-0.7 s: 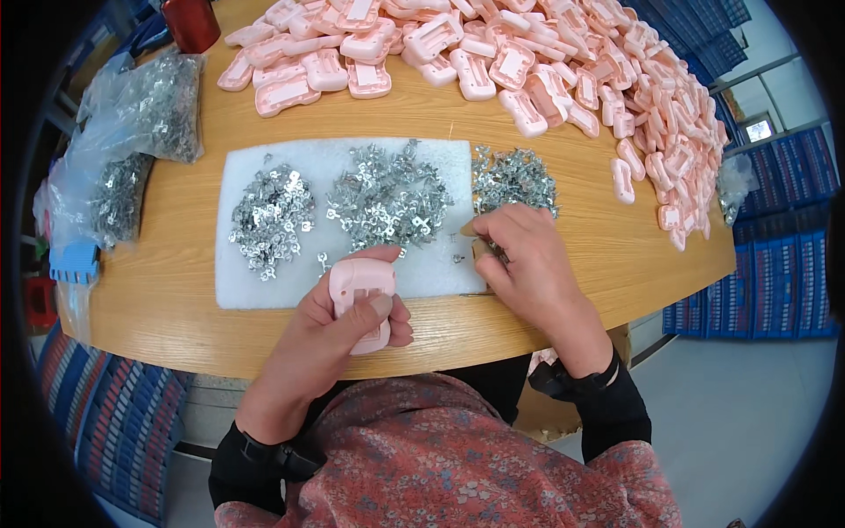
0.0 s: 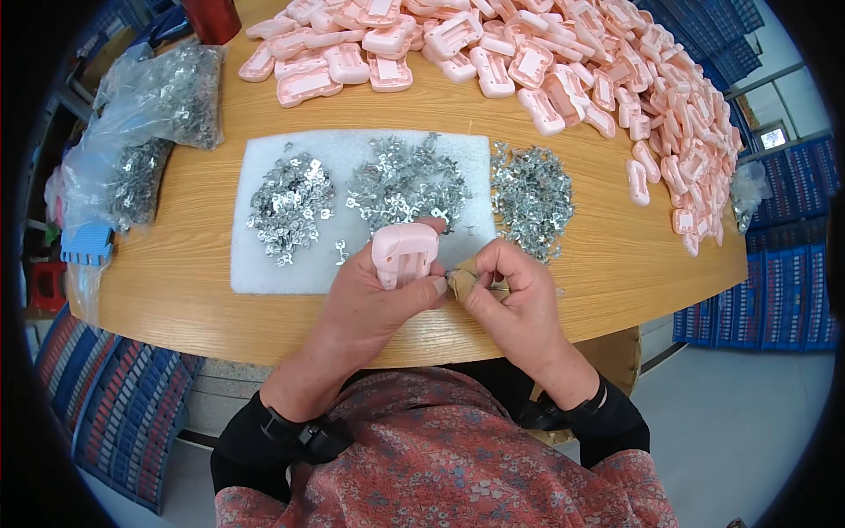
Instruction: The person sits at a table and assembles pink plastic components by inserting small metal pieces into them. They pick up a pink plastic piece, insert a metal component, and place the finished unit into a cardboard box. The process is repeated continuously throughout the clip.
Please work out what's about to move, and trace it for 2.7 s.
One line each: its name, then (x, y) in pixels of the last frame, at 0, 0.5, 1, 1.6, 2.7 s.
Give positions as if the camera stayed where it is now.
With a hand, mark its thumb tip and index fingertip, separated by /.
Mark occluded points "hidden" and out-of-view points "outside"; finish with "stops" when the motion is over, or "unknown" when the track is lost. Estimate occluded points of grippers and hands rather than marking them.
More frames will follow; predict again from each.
pink plastic shell: (404, 259) (401, 262) (414, 303) (421, 307) (393, 317)
left hand: (444, 286)/(438, 233) (437, 288)/(437, 236) (392, 247)/(448, 256) (401, 254)/(450, 259) (402, 285)/(436, 272)
right hand: (460, 286)/(479, 281) (463, 291)/(466, 274) (465, 298)/(467, 279) (456, 300)/(455, 279) (457, 297)/(448, 262)

